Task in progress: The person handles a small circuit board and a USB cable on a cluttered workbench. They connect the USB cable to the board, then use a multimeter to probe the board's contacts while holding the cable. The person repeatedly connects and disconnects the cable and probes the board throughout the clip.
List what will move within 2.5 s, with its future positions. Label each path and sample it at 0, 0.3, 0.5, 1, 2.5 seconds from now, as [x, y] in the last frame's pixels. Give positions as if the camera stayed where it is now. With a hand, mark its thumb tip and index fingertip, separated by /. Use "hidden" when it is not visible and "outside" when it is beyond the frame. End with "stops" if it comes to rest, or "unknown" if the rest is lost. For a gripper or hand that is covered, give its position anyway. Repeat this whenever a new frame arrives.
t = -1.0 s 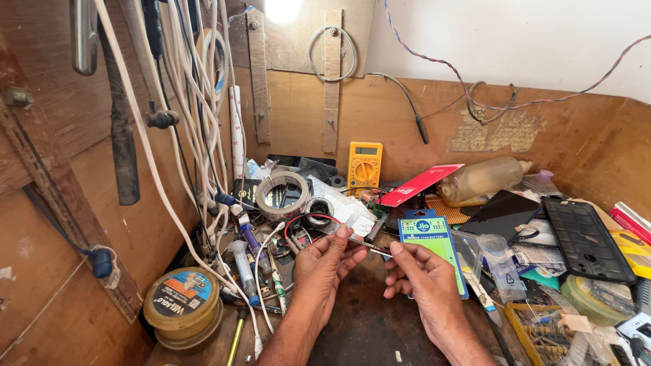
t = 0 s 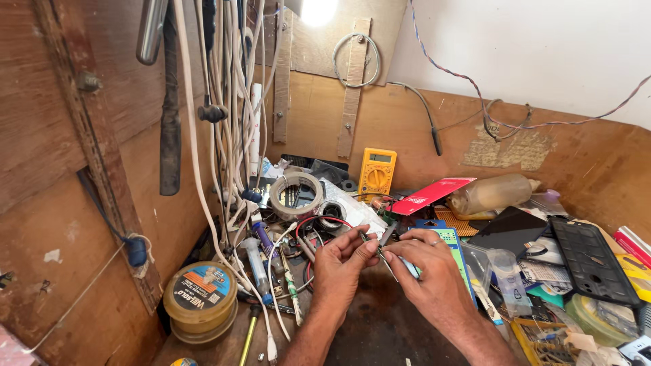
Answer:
left hand: [373, 242]/[370, 229] [376, 243]/[371, 227] [375, 243]/[370, 229] [377, 240]/[374, 225] [347, 227]/[362, 222]
right hand: [389, 259]/[388, 251] [387, 261]/[385, 252] [386, 262]/[384, 254] [391, 254]/[391, 247] [392, 263]/[406, 238]

